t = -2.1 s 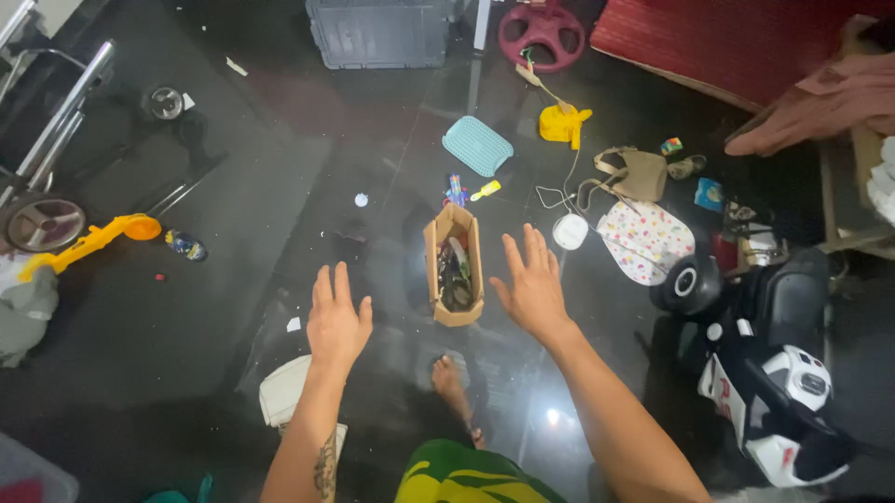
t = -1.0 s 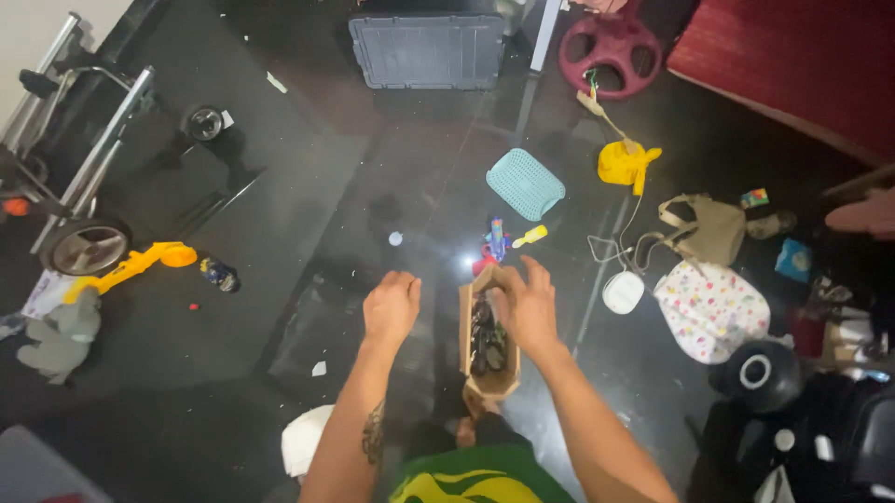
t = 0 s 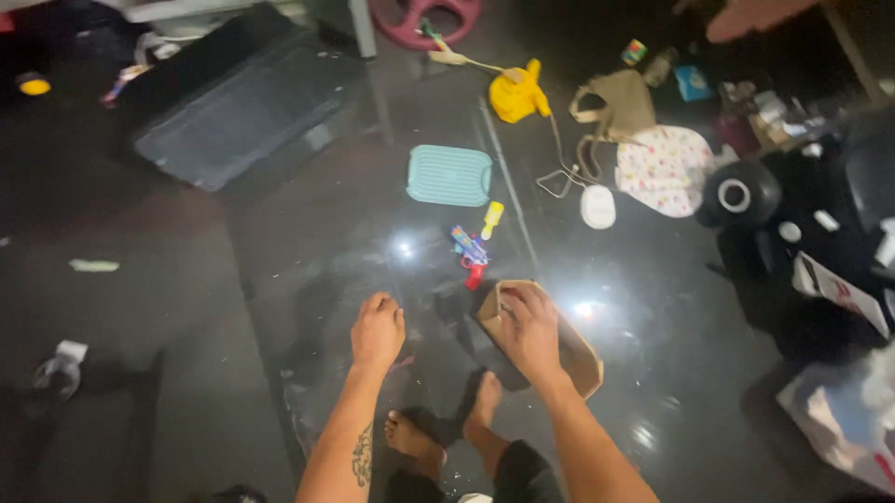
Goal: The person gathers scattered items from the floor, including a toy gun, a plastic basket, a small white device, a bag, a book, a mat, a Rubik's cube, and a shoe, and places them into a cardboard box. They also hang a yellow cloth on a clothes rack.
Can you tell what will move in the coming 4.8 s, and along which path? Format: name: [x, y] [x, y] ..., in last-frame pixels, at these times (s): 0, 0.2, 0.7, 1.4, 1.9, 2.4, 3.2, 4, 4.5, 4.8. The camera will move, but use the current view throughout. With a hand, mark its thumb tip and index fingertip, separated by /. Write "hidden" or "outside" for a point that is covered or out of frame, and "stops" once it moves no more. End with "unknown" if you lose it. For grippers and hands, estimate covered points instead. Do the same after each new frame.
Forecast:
small pale blue ball: hidden hidden hidden [413, 288] [533, 296] [539, 330] [524, 314] stops
blue and red toy gun: [471, 253] [471, 253] [471, 253] [471, 253] [471, 253] [467, 253] [518, 253] [587, 308] [571, 339] [551, 326]
left hand: [400, 312]/[396, 308] [404, 296]/[397, 298] [384, 312]/[379, 304] [418, 293]/[411, 282] [481, 272]/[475, 268] [483, 289]/[467, 275] [495, 296]/[500, 281] [545, 333]/[551, 322] [530, 297]/[533, 291] [525, 292]/[527, 285]
right hand: [504, 315]/[504, 297] [499, 298]/[502, 281] [437, 291]/[447, 264] [456, 271]/[466, 261] [530, 299]/[533, 288] [536, 336]/[541, 329] [538, 302]/[539, 290] [589, 340]/[600, 323] [577, 362]/[590, 347] [560, 351]/[568, 336]

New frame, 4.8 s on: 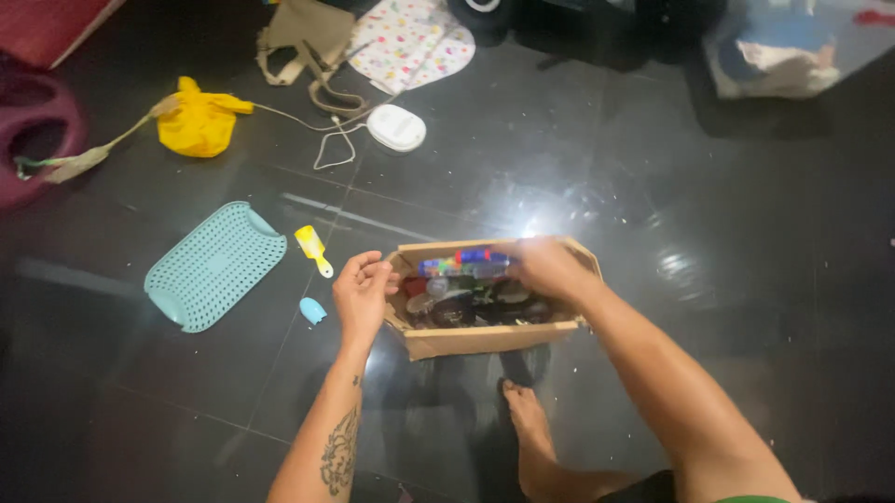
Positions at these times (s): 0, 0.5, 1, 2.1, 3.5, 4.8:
blue and red toy gun: [470, 263] [451, 287] [453, 288] [473, 288] stops
small light blue plastic piece: [312, 310] [312, 310] [312, 310] [312, 310] [312, 310] [305, 270]
left hand: [384, 265]/[380, 255] [351, 262]/[345, 253] [323, 274]/[320, 271] [335, 273]/[314, 277] [435, 279]/[437, 278] [296, 287]/[297, 260]
right hand: [506, 272]/[492, 246] [484, 281]/[471, 268] [494, 283]/[479, 270] [401, 217]/[400, 204] [452, 231]/[448, 215] [420, 221]/[419, 209]

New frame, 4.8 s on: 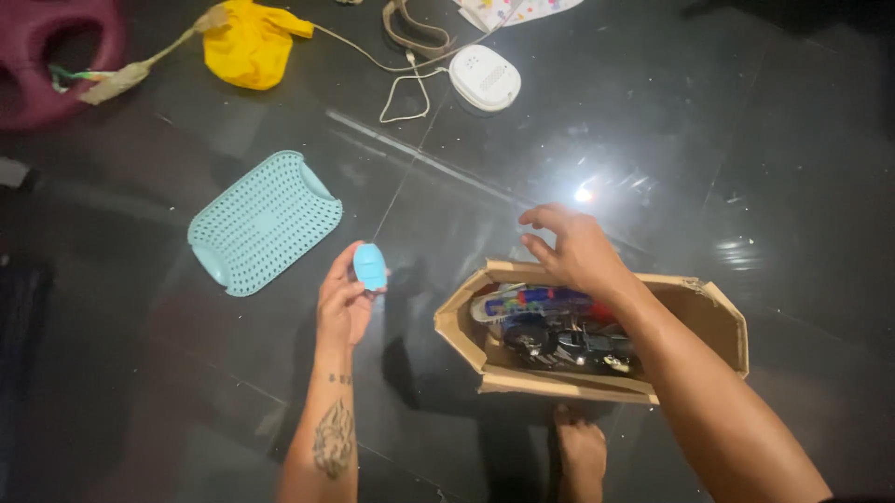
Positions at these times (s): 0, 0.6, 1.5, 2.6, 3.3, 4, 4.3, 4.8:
open cardboard box: [590, 333] [590, 333] [590, 333] [590, 333] [590, 333] [590, 333] [590, 333] [545, 323]
small light blue plastic piece: [369, 267] [424, 303] [496, 351] [496, 351] hidden hidden hidden hidden
teal perforated plastic basket: [264, 222] [264, 222] [264, 219] [264, 205] [600, 236] [595, 346] [598, 363] [528, 337]
left hand: [358, 288]/[360, 248] [506, 310]/[510, 305] [281, 259]/[275, 261] [207, 249]/[205, 247] [490, 288]/[483, 280] [497, 370]/[491, 354] [494, 392]/[497, 355] [466, 317]/[436, 277]
right hand: [524, 238]/[524, 219] [558, 238]/[557, 218] [470, 237]/[466, 210] [441, 214]/[439, 162] [715, 287]/[713, 269] [698, 376]/[697, 358] [729, 400]/[720, 374] [607, 419]/[603, 411]

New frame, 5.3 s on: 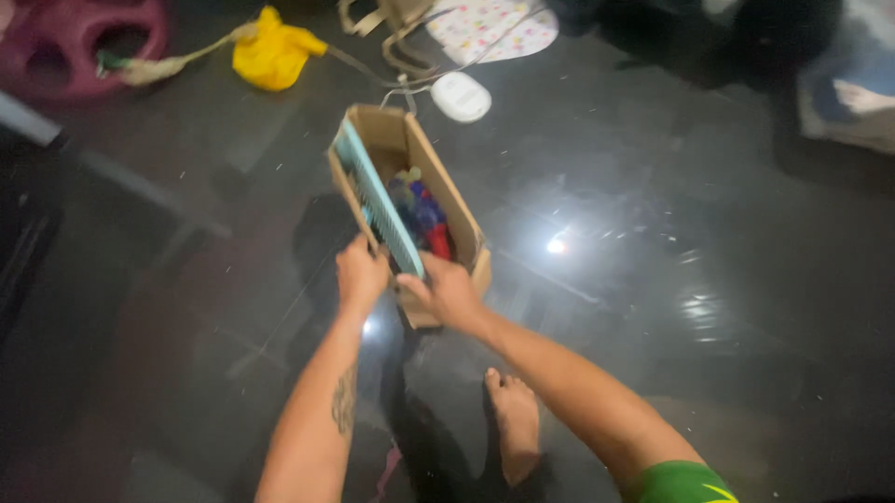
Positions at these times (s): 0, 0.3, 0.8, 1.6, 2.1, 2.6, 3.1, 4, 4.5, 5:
open cardboard box: [408, 212] [378, 209] [359, 174] [341, 173] [336, 182] stops
teal perforated plastic basket: [378, 200] [348, 204] [328, 160] [332, 169] stops
small pink scrap: [389, 471] [389, 471] [389, 471] [465, 379] [511, 324] [830, 244] hidden hidden hidden hidden
left hand: [384, 248]/[376, 237] [332, 284]/[328, 281] [382, 443]/[362, 452] [385, 366]/[379, 363] [498, 336]/[495, 329] [510, 325]/[500, 308] [541, 255]/[531, 240] [514, 147]/[488, 143] [433, 71]/[410, 71] [402, 40]/[372, 39]
right hand: [401, 280]/[407, 258] [374, 287]/[359, 261] [317, 228]/[309, 198] [356, 230]/[365, 227] [512, 324]/[508, 331] [731, 301]/[719, 301] [653, 258]/[648, 257] [613, 92]/[597, 114] outside/[490, 8] [465, 39]/[460, 23]

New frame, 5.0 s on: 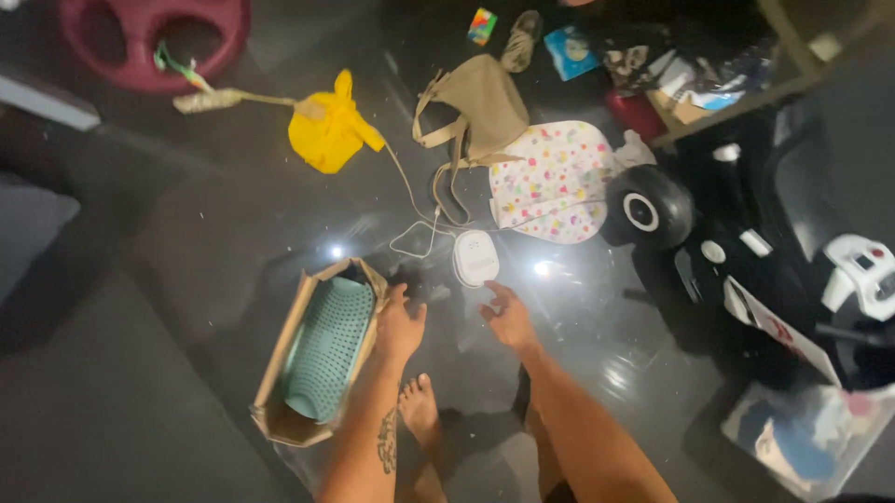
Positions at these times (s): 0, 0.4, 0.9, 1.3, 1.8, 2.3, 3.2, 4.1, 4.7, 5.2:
teal perforated plastic basket: [326, 349] [326, 349] [326, 349] [326, 349] [326, 349] [326, 349] [343, 370] [347, 346] [335, 367] [320, 370]
small white device with cable: [475, 257] [475, 257] [475, 257] [476, 256] [477, 260] [468, 257] [322, 421] [318, 415] [297, 412] [316, 410]
left hand: [423, 308]/[403, 285] [454, 274]/[432, 259] [452, 267]/[433, 255] [442, 262]/[435, 264] [453, 258]/[450, 258] [460, 254]/[444, 245] [315, 421]/[293, 398] [313, 412]/[292, 392] [291, 421]/[267, 399] [308, 419]/[286, 393]
right hand: [481, 308]/[489, 281] [484, 265]/[487, 233] [488, 232]/[485, 217] [489, 248]/[489, 229] [486, 254]/[491, 246] [480, 248]/[479, 239] [374, 342]/[368, 342] [332, 326]/[330, 324] [360, 344]/[359, 343] [317, 332]/[317, 325]

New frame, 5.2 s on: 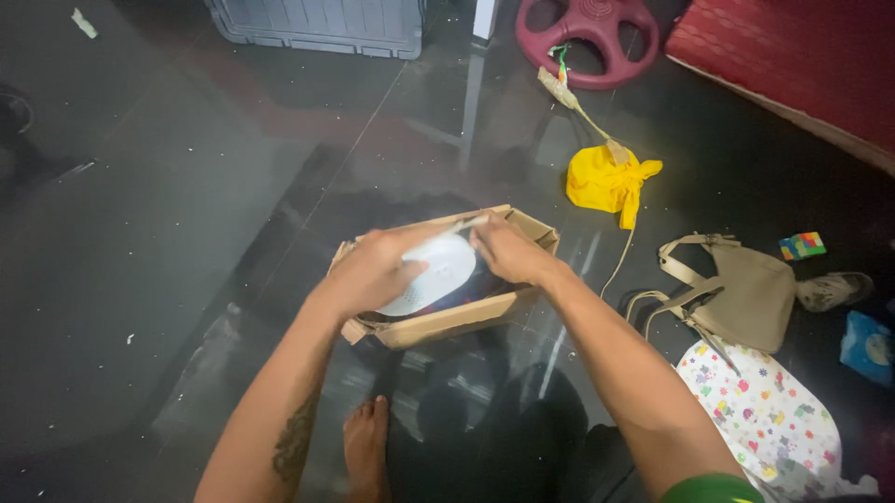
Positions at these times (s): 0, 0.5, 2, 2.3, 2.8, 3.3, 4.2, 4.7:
teal perforated plastic basket: [431, 276] [425, 259] [420, 245] [420, 244] [424, 252] [448, 267] stops
small white device with cable: [434, 272] [459, 268] hidden [506, 260] [513, 257] [540, 248] hidden hidden
beige shoulder bag: [743, 295] [743, 295] [743, 295] [743, 295] [743, 295] [743, 295] [757, 298] [681, 317]
left hand: [419, 269]/[444, 223] [434, 285]/[454, 256] [498, 259]/[502, 246] [520, 275]/[521, 246] [519, 278]/[506, 275] [559, 294]/[550, 286] [646, 327]/[664, 295] [644, 329]/[626, 323]
right hand: [477, 245]/[479, 243] [486, 263]/[488, 245] [500, 221]/[502, 212] [508, 220]/[502, 193] [522, 235]/[534, 202] [576, 266]/[600, 250] [706, 332]/[710, 329] [729, 346]/[725, 330]

